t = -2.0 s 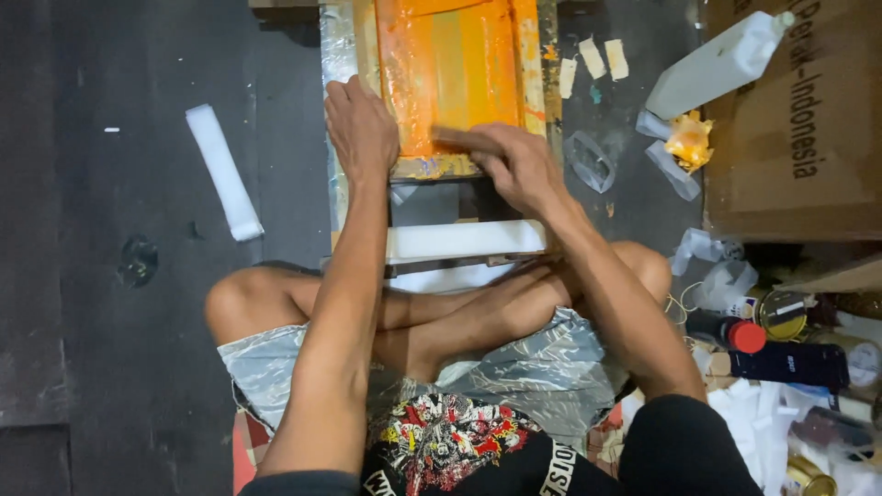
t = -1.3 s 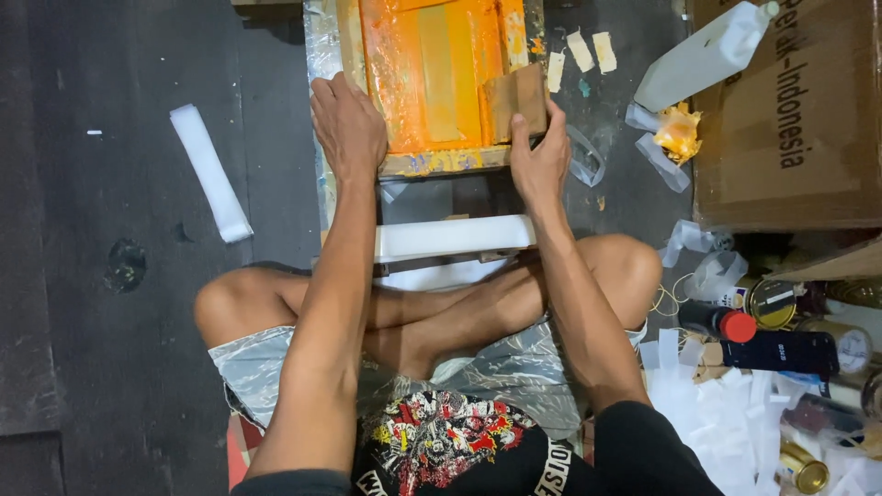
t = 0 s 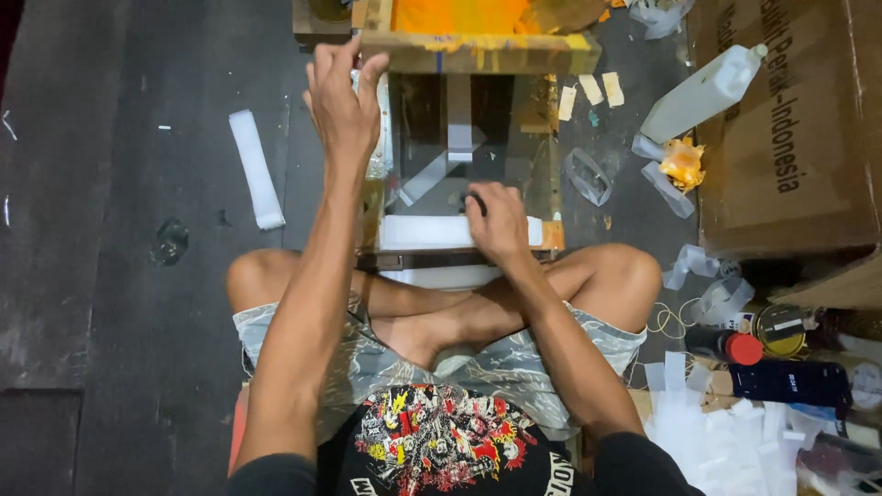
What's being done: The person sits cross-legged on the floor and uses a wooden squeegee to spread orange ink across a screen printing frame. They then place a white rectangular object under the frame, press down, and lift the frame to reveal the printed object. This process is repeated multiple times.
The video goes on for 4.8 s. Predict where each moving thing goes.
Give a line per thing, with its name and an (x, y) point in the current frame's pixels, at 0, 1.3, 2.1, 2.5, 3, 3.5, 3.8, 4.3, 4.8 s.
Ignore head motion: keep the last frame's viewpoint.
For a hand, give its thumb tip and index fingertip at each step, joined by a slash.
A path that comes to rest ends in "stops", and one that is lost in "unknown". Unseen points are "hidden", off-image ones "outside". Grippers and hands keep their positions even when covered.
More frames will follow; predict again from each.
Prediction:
wooden screen printing frame with orange ink: (475, 19) (488, 18) (460, 67) stops
translucent white strip: (459, 116) (466, 156) (513, 200) (370, 176) (247, 150) (269, 161) (262, 163) (259, 164) (254, 162)
left hand: (383, 61)/(364, 38) (381, 17)/(372, 19) (395, 168)/(380, 154) (337, 158)/(362, 174) (260, 190)/(261, 197) (228, 189)/(232, 179) (255, 178)/(248, 171) (254, 179)/(253, 171) (228, 161)/(192, 158)
right hand: (470, 199)/(470, 187) (502, 179)/(489, 175) (586, 182)/(587, 185) (390, 188)/(395, 203) (268, 174)/(269, 174) (277, 156)/(279, 160) (272, 156)/(271, 160) (267, 160)/(266, 159) (314, 152)/(315, 140)

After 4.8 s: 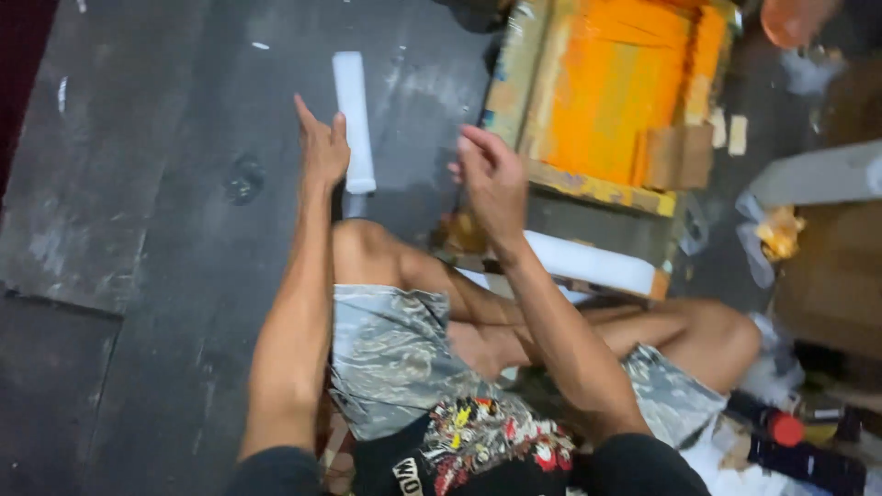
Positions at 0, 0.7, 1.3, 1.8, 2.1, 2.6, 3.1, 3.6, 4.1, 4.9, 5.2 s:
wooden screen printing frame with orange ink: (623, 88) (623, 88) (623, 88) (623, 88) (616, 118) (615, 78) (671, 33) (680, 37) (689, 31) stops
translucent white strip: hidden (573, 253) (623, 265) (686, 214) (711, 230) (631, 272) (637, 152) (640, 134) (626, 124) stops
left hand: (337, 114)/(295, 99) (545, 258)/(548, 235) (627, 247)/(632, 250) (586, 220)/(591, 220) (567, 194)/(569, 181) (539, 167)/(536, 141) (628, 62)/(602, 38) (644, 46)/(615, 23) (658, 29)/(622, 14) (671, 22)/(632, 15) (672, 24)/(634, 22)
right hand: (464, 145)/(464, 130) (593, 262)/(606, 244) (611, 273)/(626, 244) (655, 252)/(657, 227) (691, 237)/(688, 226) (646, 285)/(635, 277) (640, 206)/(624, 212) (594, 204)/(603, 183) (587, 196)/(593, 175) (596, 201)/(599, 181) (595, 198)/(599, 179)

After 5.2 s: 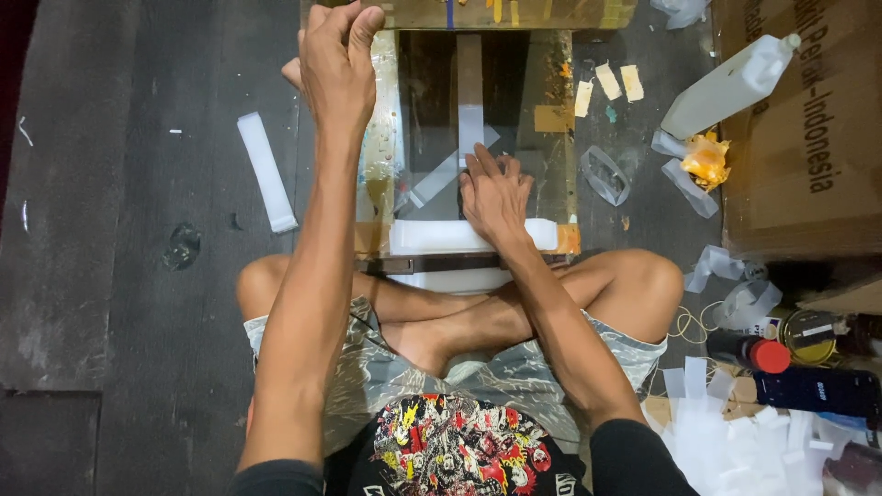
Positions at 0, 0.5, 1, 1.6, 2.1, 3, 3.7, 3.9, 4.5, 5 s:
wooden squeegee: (544, 117) (544, 117) (544, 117) (544, 117) (544, 117) (544, 117) (544, 117) (541, 114) (498, 55) (477, 67)
wooden screen printing frame with orange ink: (496, 10) (498, 17) hidden hidden hidden (488, 55) (476, 78) (472, 72) (471, 60) (474, 60)
translucent white strip: (470, 101) (471, 101) (471, 104) (472, 102) (472, 103) (474, 122) hidden hidden hidden hidden
left hand: (378, 13)/(379, 20) (379, 13)/(381, 18) (343, 26)/(364, 15) (364, 20)/(371, 23) (369, 22)/(367, 43) (387, 79)/(380, 86) (399, 173)/(394, 162) (426, 140)/(389, 129) (400, 90)/(394, 97) (395, 96)/(396, 104)
right hand: (465, 177)/(469, 160) (469, 181)/(471, 161) (468, 182)/(471, 166) (470, 181)/(474, 165) (470, 182)/(475, 164) (489, 190)/(484, 187) (501, 188)/(495, 183) (567, 141)/(570, 130) (504, 69)/(502, 73) (486, 79)/(478, 66)

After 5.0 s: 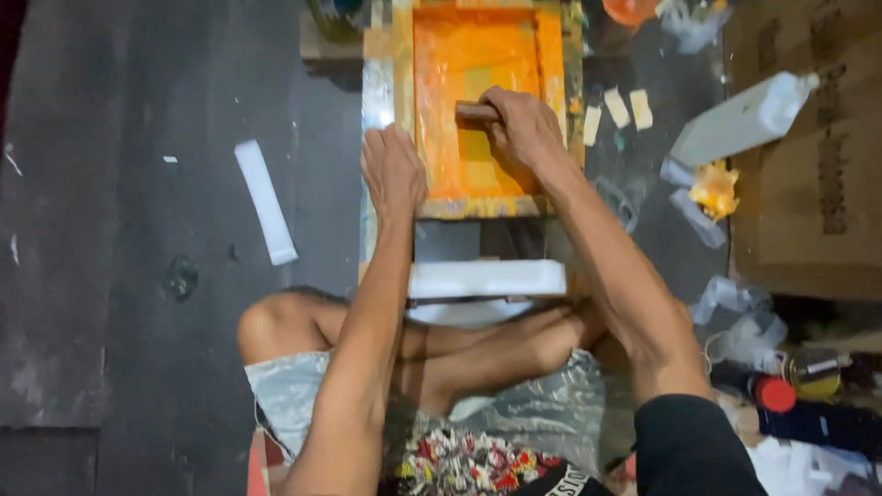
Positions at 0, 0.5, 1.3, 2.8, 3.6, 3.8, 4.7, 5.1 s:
wooden squeegee: (485, 113) (487, 196) (478, 139) (482, 190) (480, 86) (479, 112) (477, 90) (479, 131)
right hand: (494, 120)/(485, 106) (510, 202)/(486, 180) (487, 147)/(475, 137) (497, 192)/(486, 190) (491, 96)/(474, 81) (489, 121)/(476, 103) (487, 99)/(469, 87) (492, 134)/(475, 128)

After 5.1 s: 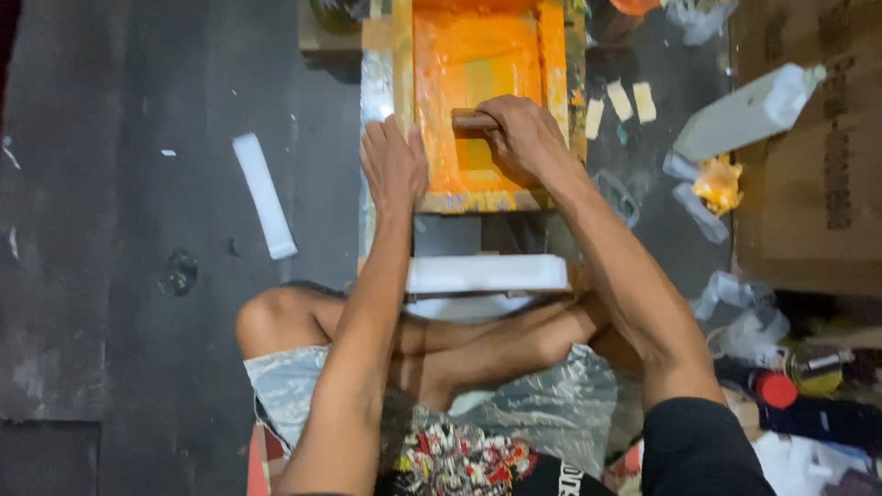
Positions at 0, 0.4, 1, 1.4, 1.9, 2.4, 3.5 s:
wooden squeegee: (481, 121) (487, 190) (475, 77) (479, 161) (482, 168) (476, 92) (475, 77)
left hand: (415, 129)/(395, 123) (406, 129)/(394, 116) (396, 134)/(395, 127) (396, 128)/(396, 125) (394, 129)/(396, 127) (401, 133)/(394, 127) (393, 131)/(397, 133)
right hand: (493, 125)/(477, 118) (512, 193)/(488, 189) (480, 85)/(472, 77) (493, 165)/(483, 161) (502, 176)/(484, 166) (484, 98)/(476, 98) (487, 90)/(472, 71)

